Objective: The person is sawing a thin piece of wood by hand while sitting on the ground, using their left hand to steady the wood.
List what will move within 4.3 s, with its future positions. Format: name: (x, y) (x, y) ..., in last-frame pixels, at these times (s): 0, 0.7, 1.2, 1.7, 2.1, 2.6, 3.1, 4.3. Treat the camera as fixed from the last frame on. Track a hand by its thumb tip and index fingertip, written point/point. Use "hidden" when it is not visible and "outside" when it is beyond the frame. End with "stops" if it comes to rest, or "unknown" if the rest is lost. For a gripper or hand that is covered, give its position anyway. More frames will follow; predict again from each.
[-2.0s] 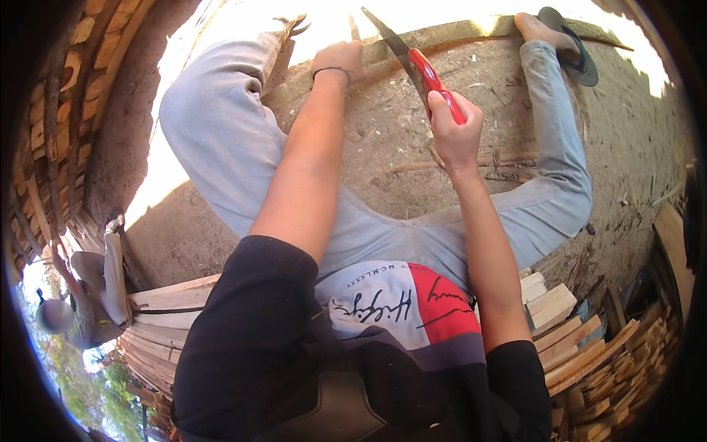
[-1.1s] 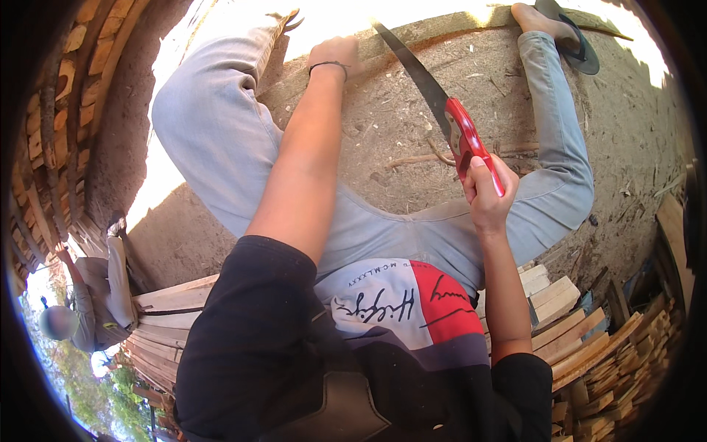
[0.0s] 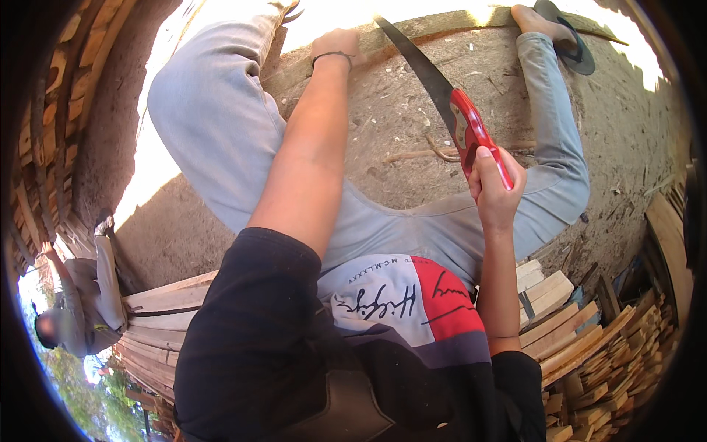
hand saw with red handle: (450, 104) (453, 100) (470, 84) (448, 97) (445, 104) (450, 120) (452, 111) (437, 93)
right hand: (480, 144)/(474, 164) (484, 144)/(478, 164) (513, 139)/(494, 157) (483, 149)/(473, 169) (477, 151)/(469, 173) (479, 180)/(475, 201) (490, 162)/(480, 189) (464, 131)/(457, 154)

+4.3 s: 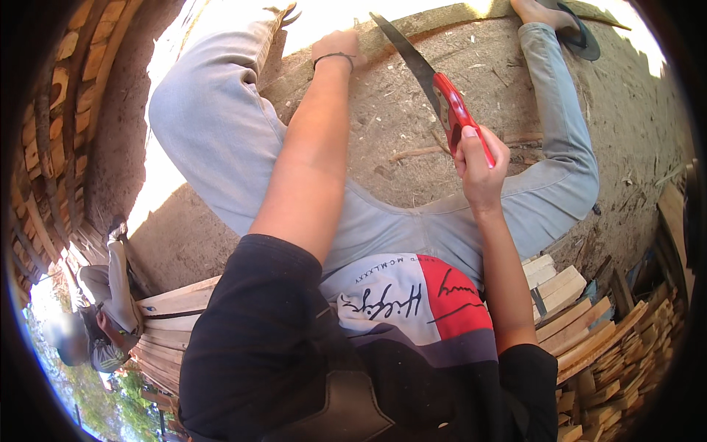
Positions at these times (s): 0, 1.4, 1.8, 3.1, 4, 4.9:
hand saw with red handle: (436, 88) (430, 82) (432, 77) (451, 104) (432, 84) (441, 98)
long thin strip of wood with bark: (425, 23) (442, 31) (433, 29) (431, 39) (424, 30) (429, 37)
left hand: (358, 54)/(350, 46) (379, 65)/(370, 47) (370, 62)/(367, 45) (380, 71)/(372, 60) (366, 67)/(364, 58) (377, 69)/(370, 61)
right hand: (465, 126)/(459, 150) (449, 125)/(445, 131) (453, 126)/(452, 134) (475, 151)/(477, 166) (451, 128)/(453, 146) (460, 142)/(461, 160)

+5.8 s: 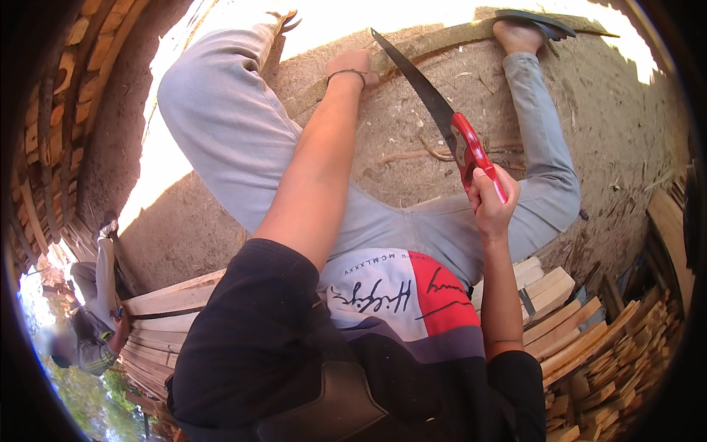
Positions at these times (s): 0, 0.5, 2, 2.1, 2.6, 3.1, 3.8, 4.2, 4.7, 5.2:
hand saw with red handle: (449, 122) (445, 126) (432, 111) (443, 129) (440, 124) (450, 135) (427, 98) (452, 134) (452, 134) (453, 128)
right hand: (473, 165)/(470, 182) (465, 170)/(465, 187) (453, 155)/(453, 171) (462, 172)/(461, 187) (455, 169)/(456, 185) (464, 181)/(466, 196) (447, 145)/(451, 162) (473, 176)/(471, 191) (475, 177)/(471, 192) (478, 171)/(474, 190)

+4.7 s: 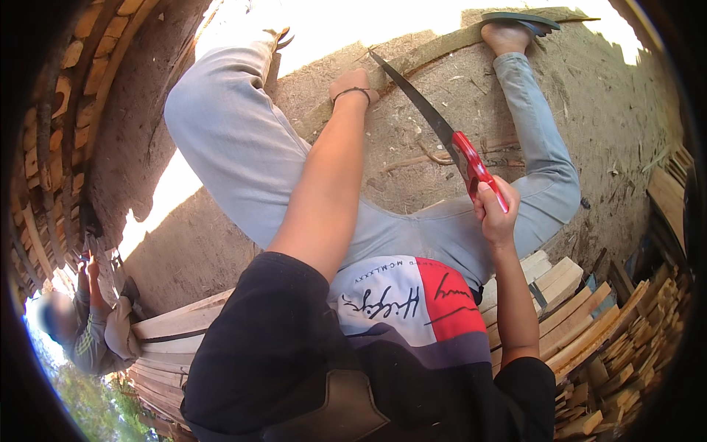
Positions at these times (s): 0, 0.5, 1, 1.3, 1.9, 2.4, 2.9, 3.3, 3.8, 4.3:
hand saw with red handle: (450, 139) (450, 133) (453, 129) (422, 94) (422, 96) (423, 105) (429, 92) (450, 124) (451, 114) (439, 118)
long thin strip of wood with bark: (414, 59) (416, 57) (418, 61) (418, 60) (390, 75) (375, 61) (413, 52) (422, 57) (419, 54) (421, 60)
left hand: (366, 94)/(361, 87) (370, 94)/(363, 86) (373, 97)/(365, 89) (373, 95)/(367, 87) (361, 92)/(352, 81) (358, 89)/(346, 80) (386, 90)/(367, 84) (373, 92)/(370, 87) (372, 82)/(371, 82) (376, 84)/(375, 87)
right hand: (475, 179)/(472, 194) (478, 172)/(476, 191) (487, 159)/(487, 181) (449, 122)/(450, 143) (436, 132)/(441, 150) (432, 142)/(438, 157) (450, 128)/(455, 145) (492, 151)/(490, 168) (496, 145)/(496, 162) (486, 136)/(486, 153)

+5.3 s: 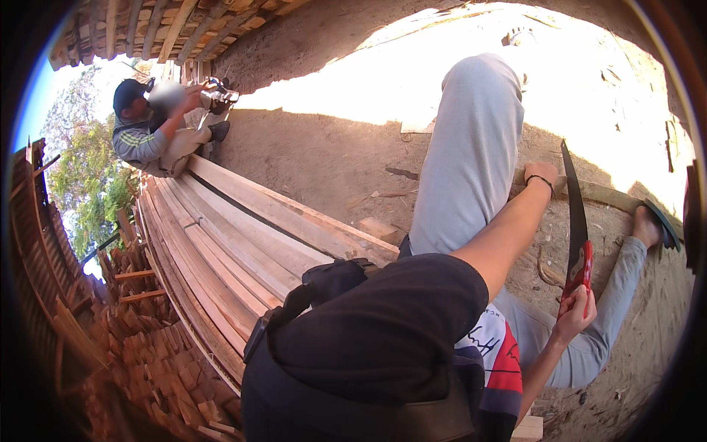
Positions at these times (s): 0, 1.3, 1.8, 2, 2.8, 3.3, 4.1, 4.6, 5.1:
hand saw with red handle: (579, 241) (573, 263) (581, 253) (580, 231) (572, 260) (570, 268) (575, 238) stops
right hand: (583, 281)/(573, 294) (568, 299)/(558, 310) (579, 292)/(568, 304) (578, 267)/(567, 280) (565, 301)/(554, 314) (564, 310)/(551, 321) (565, 277)/(555, 289) stops

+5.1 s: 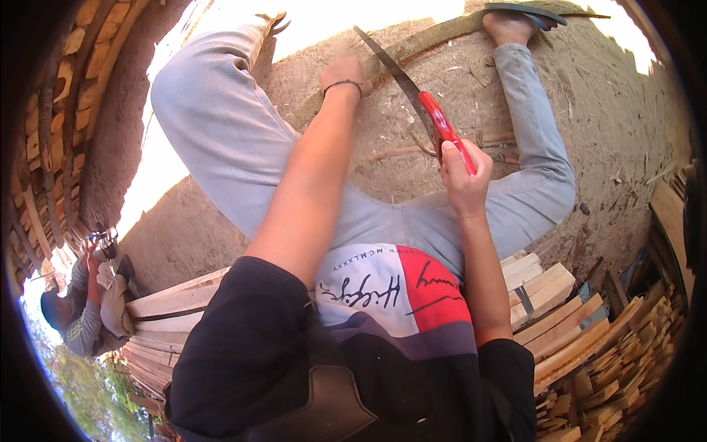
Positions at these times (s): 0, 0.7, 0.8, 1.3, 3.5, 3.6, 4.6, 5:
hand saw with red handle: (420, 103) (432, 119) (414, 96) (415, 100) (425, 109) (423, 107) (429, 104) (421, 107)
long thin strip of wood with bark: (411, 46) (410, 47) (410, 47) (408, 48) (428, 37) (427, 38) (411, 45) (406, 46)
left hand: (362, 84)/(353, 76) (361, 82)/(353, 77) (362, 82)/(354, 77) (363, 83)/(356, 76) (369, 66)/(366, 62) (370, 66)/(367, 62) (357, 73)/(351, 67) (360, 70)/(357, 65)
right hand: (445, 147)/(448, 168) (455, 159)/(455, 177) (443, 137)/(444, 157) (441, 143)/(444, 162) (457, 186)/(448, 186) (455, 182)/(447, 181) (448, 164)/(448, 174) (447, 160)/(448, 171)

